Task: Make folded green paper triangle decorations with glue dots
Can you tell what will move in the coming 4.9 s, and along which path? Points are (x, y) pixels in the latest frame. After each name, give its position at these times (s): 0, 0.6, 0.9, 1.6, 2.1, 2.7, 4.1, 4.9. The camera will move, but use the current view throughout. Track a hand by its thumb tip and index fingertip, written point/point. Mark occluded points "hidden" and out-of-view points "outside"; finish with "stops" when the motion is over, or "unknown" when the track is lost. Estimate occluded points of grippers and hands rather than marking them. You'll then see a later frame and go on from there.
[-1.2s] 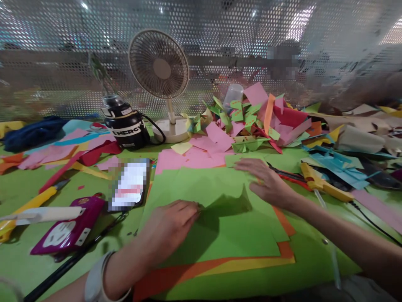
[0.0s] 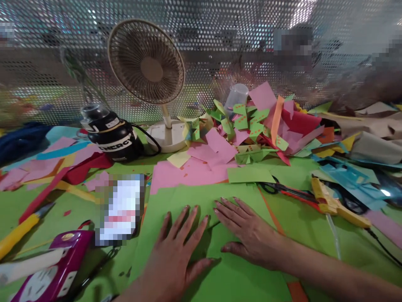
left hand: (209, 258)/(210, 219) (209, 262)/(210, 218) (208, 264)/(210, 219) (207, 263)/(210, 220) (210, 265)/(210, 219) (210, 271)/(210, 220) (218, 284)/(209, 220) (217, 280)/(210, 219)
right hand: (223, 253)/(213, 212) (225, 261)/(213, 217) (224, 257)/(213, 215) (226, 264)/(212, 218) (225, 260)/(212, 219) (224, 258)/(211, 219) unknown

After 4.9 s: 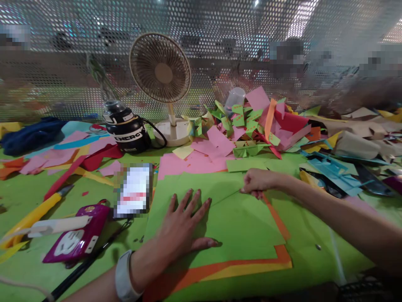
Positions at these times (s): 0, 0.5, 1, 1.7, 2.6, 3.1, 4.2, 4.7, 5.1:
small green folding paper: (210, 191) (208, 191) (207, 192) (206, 196) (205, 194) (220, 181) (203, 180) (202, 180) (198, 174)
stack of large green, orange and yellow sheets: (215, 220) (215, 220) (215, 220) (215, 220) (215, 220) (215, 220) (215, 220) (216, 228) (209, 208)
left hand: (217, 247)/(210, 201) (215, 248)/(210, 201) (207, 198)/(192, 215) (212, 211)/(192, 228) (207, 195)/(192, 200) (208, 182)/(204, 199) (198, 178)/(196, 179) (198, 178)/(195, 181) (191, 172)/(190, 174)
right hand: (237, 195)/(250, 192) (210, 205)/(225, 197) (210, 204)/(226, 197) (211, 203)/(226, 197) (221, 192)/(226, 181) (227, 186)/(237, 185) unknown

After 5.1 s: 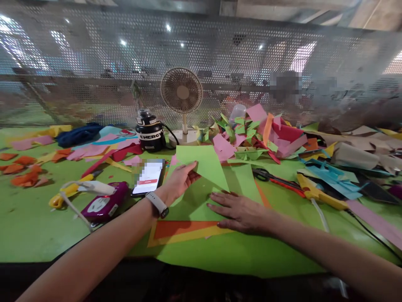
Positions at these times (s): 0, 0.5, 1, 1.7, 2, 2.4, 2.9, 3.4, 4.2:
small green folding paper: (202, 165) (200, 165) (202, 167) (217, 178) (215, 182) (215, 183) (214, 184) (212, 181) (220, 189)
left hand: (197, 163)/(196, 163) (200, 169)/(198, 170) (201, 170)/(199, 173) (198, 173)/(194, 161) (216, 217)/(218, 199) (217, 232)/(221, 200) (214, 229)/(214, 196) (212, 224)/(212, 197) (213, 223)/(212, 195)
right hand: (218, 228)/(206, 206) (231, 179)/(226, 170) (242, 162)/(238, 164) (231, 202)/(215, 200) (230, 205)/(216, 201) (234, 192)/(226, 198) (226, 192)/(225, 196) (212, 181)/(209, 184) (235, 181)/(232, 178)

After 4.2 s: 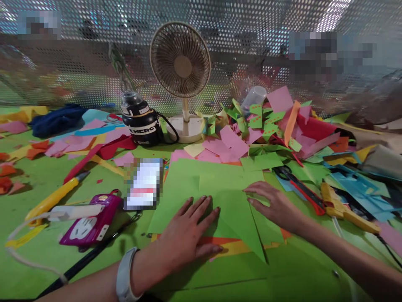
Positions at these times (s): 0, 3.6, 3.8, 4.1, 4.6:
small green folding paper: (229, 206) (334, 226) (265, 207) (244, 160) (233, 209)
left hand: (220, 251)/(219, 210) (291, 179)/(303, 136) (237, 174)/(236, 153) (223, 155)/(214, 125) (212, 221)/(215, 220)

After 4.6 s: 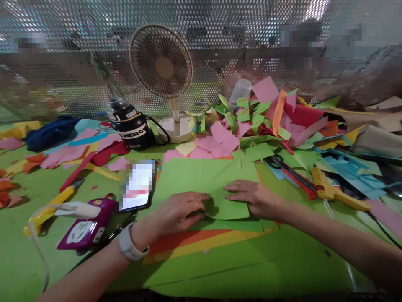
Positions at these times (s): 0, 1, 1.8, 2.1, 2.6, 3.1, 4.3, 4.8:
small green folding paper: (225, 201) (215, 185) (212, 183) (212, 183) (210, 183) (212, 187) (212, 190) (214, 184)
left hand: (204, 215)/(207, 213) (200, 185)/(196, 190) (198, 187)/(195, 179) (197, 186)/(195, 179) (196, 187)/(199, 177) (217, 232)/(219, 191) (219, 230)/(219, 193) (219, 235)/(219, 193)
right hand: (239, 202)/(225, 201) (227, 182)/(237, 189) (228, 181)/(237, 187) (228, 182)/(239, 188) (228, 184)/(238, 189) (229, 184)/(237, 188) (226, 229)/(218, 190) (299, 162)/(282, 152)

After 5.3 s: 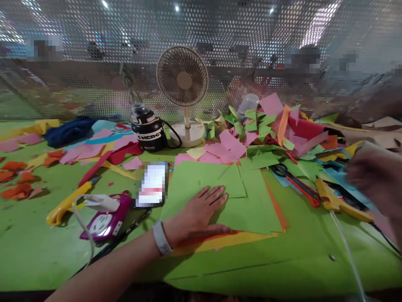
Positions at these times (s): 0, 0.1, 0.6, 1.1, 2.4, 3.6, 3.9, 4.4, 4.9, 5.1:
small green folding paper: (223, 186) (224, 186) (224, 186) (223, 189) (221, 190) (222, 186) (216, 188) (215, 189) (213, 191) (212, 191)
left hand: (229, 234)/(228, 196) (229, 234)/(229, 196) (229, 235)/(230, 195) (222, 233)/(223, 195) (218, 199)/(200, 213) (205, 177)/(204, 174) (207, 179)/(203, 180) (217, 191)/(208, 183) (212, 195)/(200, 192) (211, 198)/(201, 193)
right hand: (311, 167)/(299, 171) (276, 178)/(277, 189) (225, 197)/(238, 198) (232, 201)/(247, 199) (236, 201)/(251, 199) (269, 185)/(274, 189) (226, 194)/(227, 195) (223, 197)/(225, 196) (216, 192)/(225, 195) (214, 192)/(224, 196)

